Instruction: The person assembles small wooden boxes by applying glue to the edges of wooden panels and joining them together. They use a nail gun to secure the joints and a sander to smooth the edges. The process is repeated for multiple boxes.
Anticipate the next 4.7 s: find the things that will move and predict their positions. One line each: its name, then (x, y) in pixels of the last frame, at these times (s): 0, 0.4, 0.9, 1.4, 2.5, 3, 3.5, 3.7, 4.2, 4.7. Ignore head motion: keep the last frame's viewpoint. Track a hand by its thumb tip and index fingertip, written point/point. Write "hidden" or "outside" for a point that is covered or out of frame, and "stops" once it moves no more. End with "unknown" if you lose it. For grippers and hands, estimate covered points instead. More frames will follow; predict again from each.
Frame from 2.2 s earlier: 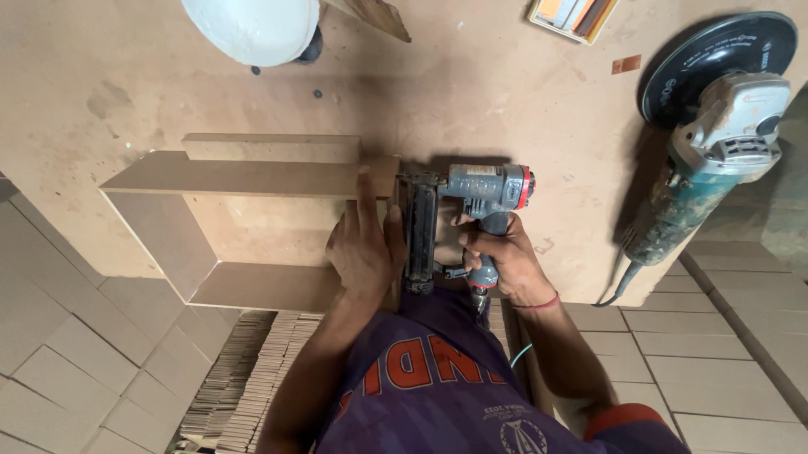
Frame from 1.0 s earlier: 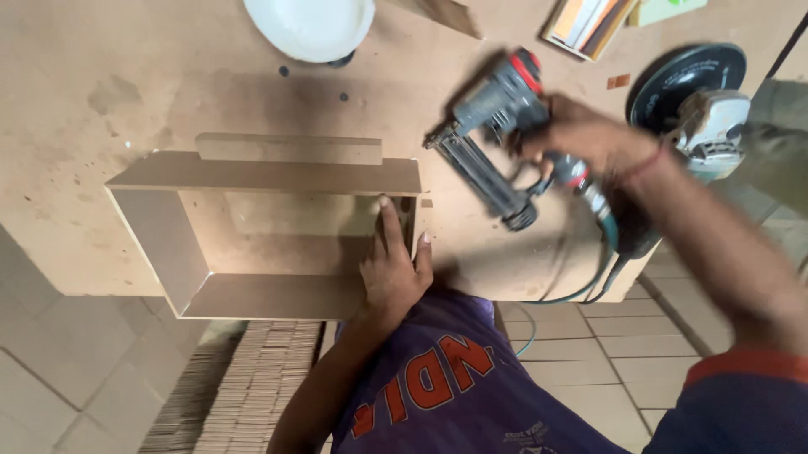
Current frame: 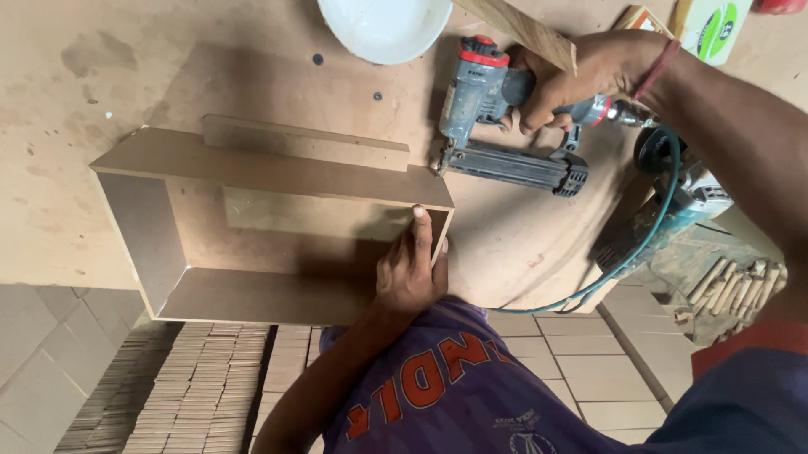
pneumatic nail gun: (502, 116) (508, 120) (523, 126) (524, 124) (588, 181) (397, 69) (362, 66) (366, 82) (362, 81) (360, 78)
wooden box frame: (278, 230) (280, 230) (282, 232) (280, 232) (405, 230) (397, 214) stops
left hand: (443, 244)/(417, 204) (443, 245)/(417, 204) (442, 244)/(415, 204) (444, 243)/(412, 202) (299, 184)/(287, 125) (296, 136)/(297, 125) (281, 147)/(274, 132) stops
right hand: (526, 132)/(524, 126) (532, 139)/(525, 126) (552, 144)/(592, 143) (545, 146)/(569, 141) (592, 225)/(613, 211) (419, 111)/(444, 108) (376, 84)/(363, 63) (384, 99)/(396, 92) (375, 100)/(392, 95) (372, 98)/(381, 98)

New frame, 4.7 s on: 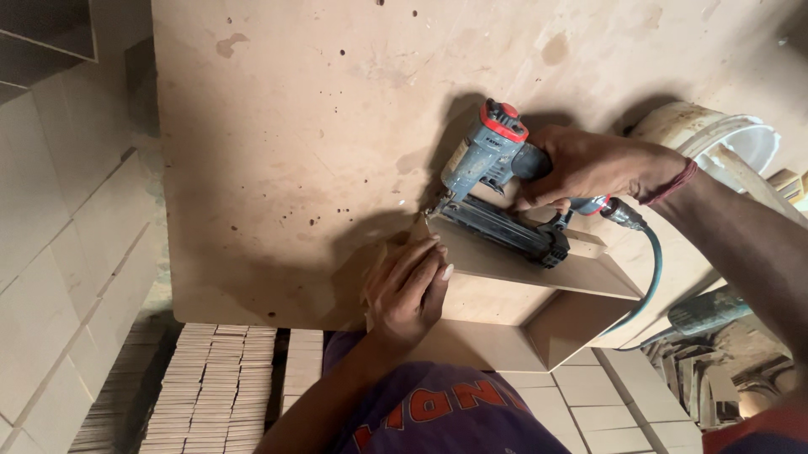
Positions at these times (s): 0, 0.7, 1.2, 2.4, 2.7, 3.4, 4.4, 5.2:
pneumatic nail gun: (502, 180) (508, 185) (509, 189) (532, 200) (539, 219) (390, 298) (383, 232) (392, 239)
wooden box frame: (508, 299) (508, 296) (506, 299) (499, 292) (483, 300) (513, 298) stops
left hand: (446, 262)/(441, 251) (446, 272)/(444, 255) (445, 273)/(441, 257) (401, 260)/(390, 231) (397, 258)/(386, 226) (330, 263)/(330, 253) (340, 204)/(394, 207) (340, 201)/(381, 211)
right hand: (516, 206)/(519, 201) (531, 213)/(534, 206) (533, 219)/(549, 216) (551, 240)/(565, 229) (571, 282)/(536, 216) (358, 353)/(428, 299) (322, 260)/(393, 232) (328, 279)/(401, 251)

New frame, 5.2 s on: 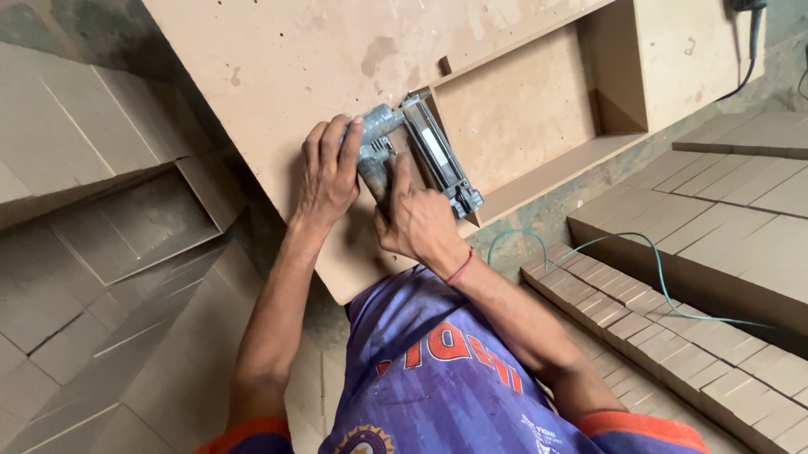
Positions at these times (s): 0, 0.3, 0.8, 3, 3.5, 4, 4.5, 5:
pneumatic nail gun: (394, 145) (478, 192) (713, 272) (641, 219) (655, 224) (692, 230) (575, 211) (588, 211)
left hand: (343, 151)/(352, 122) (415, 209)/(402, 161) (460, 175)/(480, 137) (578, 145)/(590, 140) unknown
right hand: (382, 213)/(412, 150) (456, 248)/(501, 174) (598, 279)/(659, 244) (597, 221)/(591, 207) (608, 228)/(602, 213) (644, 245)/(628, 218) (518, 233)/(555, 200) (525, 234)/(559, 203)

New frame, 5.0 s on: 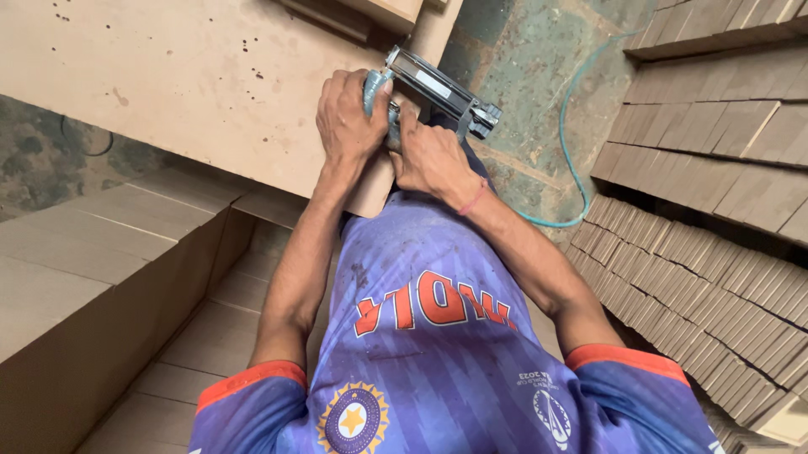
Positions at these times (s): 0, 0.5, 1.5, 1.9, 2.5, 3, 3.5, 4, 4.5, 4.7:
pneumatic nail gun: (409, 101) (402, 93) (455, 144) outside outside stops
wooden box frame: (381, 13) (381, 13) (381, 13) (381, 13) (381, 13) (329, 161) (345, 161) (360, 167) stops
electric disc sander: hidden hidden hidden hidden outside outside outside (542, 157) (401, 176) (400, 182)
left hand: (386, 84)/(369, 75) (380, 81)/(362, 69) (373, 119)/(361, 90) (364, 201)/(344, 177) (359, 202)/(335, 188) (205, 193)/(198, 189) (278, 262)/(261, 263) (375, 311)/(309, 265) (398, 312)/(348, 272) (399, 306)/(350, 271)
right hand: (395, 156)/(411, 101) (392, 158)/(406, 96) (483, 173)/(503, 113) outside outside outside outside (540, 185)/(545, 88) (420, 184)/(400, 121) (384, 166)/(383, 137)

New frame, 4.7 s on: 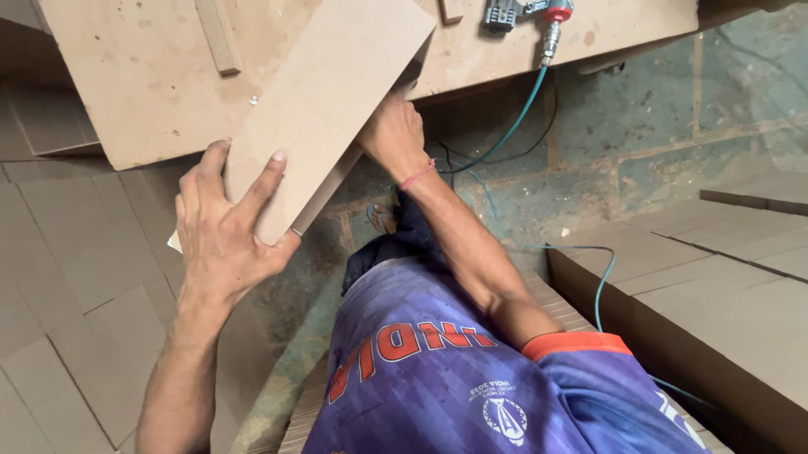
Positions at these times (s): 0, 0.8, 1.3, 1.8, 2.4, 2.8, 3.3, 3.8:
wooden box frame: (316, 116) (313, 112) (305, 124) (277, 124) (149, 151) (77, 184) outside (6, 303)
electric disc sander: (372, 130) (360, 140) (352, 146) (344, 176) (609, 23) outside outside outside
left hand: (292, 229)/(282, 157) (291, 230)/(280, 158) (285, 232)/(273, 161) (264, 217)/(236, 138) (94, 245)/(37, 176) unknown
right hand: (352, 121)/(368, 99) (354, 103)/(377, 78) (351, 172)/(374, 106) (362, 215)/(370, 147) (574, 49)/outside outside outside (222, 159)/(182, 124)

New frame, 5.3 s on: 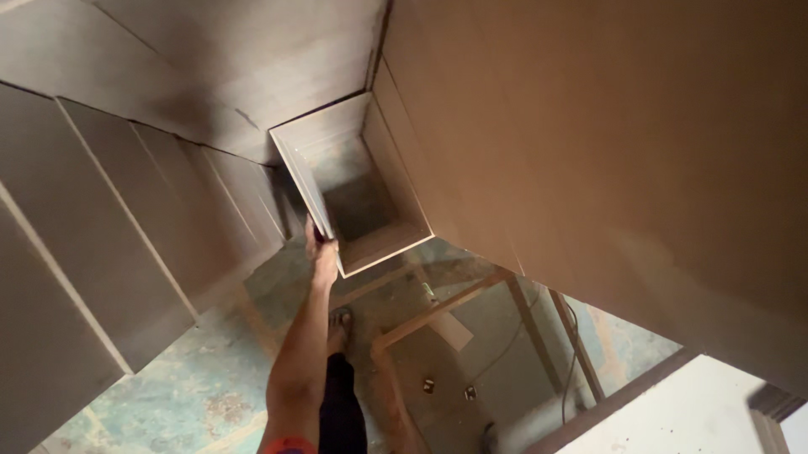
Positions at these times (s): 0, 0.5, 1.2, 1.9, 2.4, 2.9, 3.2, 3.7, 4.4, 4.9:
wooden box frame: (351, 185) (371, 179) hidden hidden hidden hidden hidden hidden hidden hidden
left hand: (339, 239)/(311, 208) (347, 218)/(323, 207) (432, 378)/(423, 364) unknown
right hand: (494, 416)/(521, 396) (536, 425)/(566, 411) outside outside outside outside outside outside outside outside

